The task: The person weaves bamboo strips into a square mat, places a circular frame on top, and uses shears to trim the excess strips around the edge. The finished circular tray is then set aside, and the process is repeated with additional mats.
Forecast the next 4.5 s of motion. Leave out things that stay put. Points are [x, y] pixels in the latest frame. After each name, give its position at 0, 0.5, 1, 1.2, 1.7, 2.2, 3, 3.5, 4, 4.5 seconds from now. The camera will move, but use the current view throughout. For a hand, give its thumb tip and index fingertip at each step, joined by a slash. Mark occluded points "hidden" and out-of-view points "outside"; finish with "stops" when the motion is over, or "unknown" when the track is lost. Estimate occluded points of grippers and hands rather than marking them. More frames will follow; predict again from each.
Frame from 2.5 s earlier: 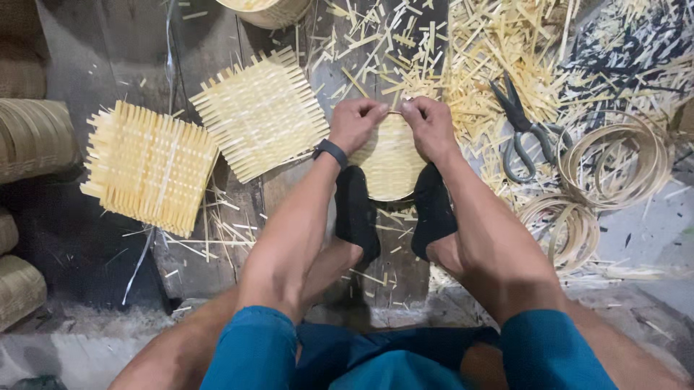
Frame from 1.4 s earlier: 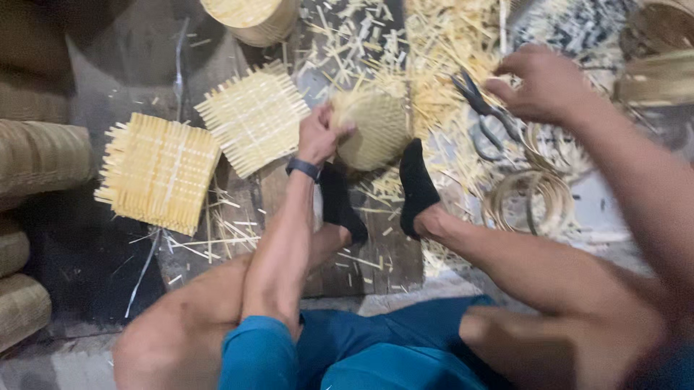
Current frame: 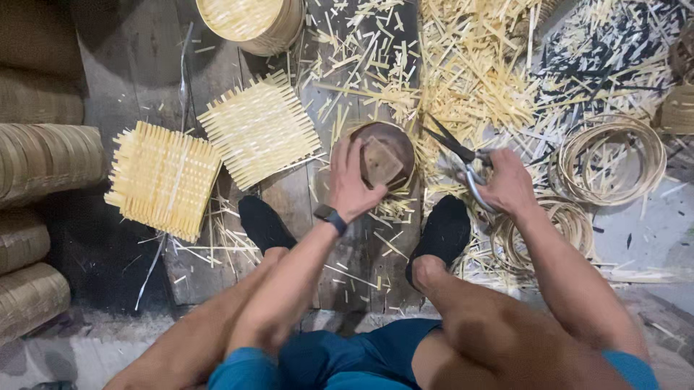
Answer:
round woven bamboo tray: [377, 157] [380, 164] [384, 164] [385, 165] [381, 165] [384, 165] stops
large metal shears: [468, 159] [449, 150] [447, 149] [445, 149] [450, 149] [445, 146] [444, 145] [437, 147] [447, 150] [486, 119]
left hand: [377, 182]/[364, 138] [391, 190]/[366, 136] [390, 186]/[378, 141] [385, 189]/[384, 142] [396, 190]/[363, 146] [387, 195]/[383, 142] [390, 193]/[389, 142] [408, 186]/[394, 146] [404, 193]/[401, 151] [398, 181]/[385, 145]
right hand: [460, 176]/[485, 161] [457, 161]/[477, 147] [452, 162]/[477, 153] [452, 160]/[474, 155] [457, 158]/[477, 148] [449, 161]/[476, 147] [450, 162]/[478, 150] [449, 164]/[474, 151] [452, 165]/[476, 152] [483, 149]/[511, 145]

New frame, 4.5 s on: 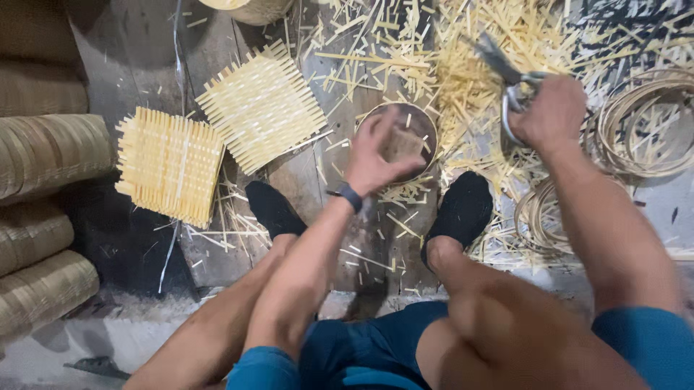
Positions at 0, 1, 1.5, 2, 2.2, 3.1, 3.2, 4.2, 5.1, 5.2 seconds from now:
round woven bamboo tray: [397, 142] [408, 149] [402, 146] [401, 138] [396, 142] [368, 131] [372, 118] outside outside outside
round wooden mold with block handle: [399, 142] [409, 150] [402, 145] [402, 138] [410, 144] [514, 122] [512, 121] [495, 114] [486, 106] [430, 118]
left hand: [409, 155]/[394, 116] [373, 142]/[366, 144] [370, 155]/[370, 154] [383, 167]/[385, 168] [376, 157]/[373, 148] [405, 156]/[403, 138] [395, 156]/[399, 138] [231, 3]/outside [273, 45]/[269, 11] [355, 104]/[351, 89]
right hand: [507, 112]/[539, 107] [444, 149]/[447, 150] [441, 151]/[440, 150] [436, 153]/[441, 150] [415, 165]/[440, 126] [498, 129]/[550, 94] [497, 131]/[548, 93] [483, 129]/[523, 86] [478, 114]/[509, 86] [467, 107]/[452, 99]

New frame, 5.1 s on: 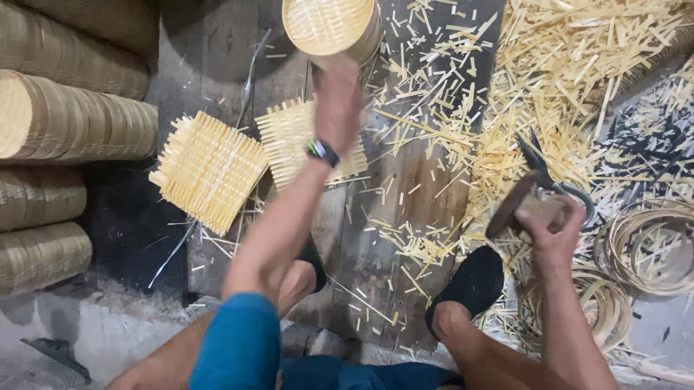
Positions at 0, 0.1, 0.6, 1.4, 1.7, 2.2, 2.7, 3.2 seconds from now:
round wooden mold with block handle: [526, 207] [473, 203] [419, 210] hidden hidden hidden hidden hidden
square woven bamboo mat: [309, 144] [309, 144] [307, 141] [419, 205] [415, 201] [414, 194] [406, 195] [434, 219]
left hand: [349, 99]/[357, 72] [406, 169]/[405, 154] [314, 174]/[315, 155] [380, 206]/[372, 195] [375, 203]/[374, 194] [375, 199]/[372, 189] [374, 200]/[363, 183] [394, 199]/[374, 165]
right hand: [520, 213]/[549, 195] [513, 206]/[496, 192] [445, 220]/[443, 220] [455, 219]/[462, 211] [452, 219]/[461, 213] [487, 189]/[485, 196] [637, 271]/[651, 274] [666, 288]/[675, 288]

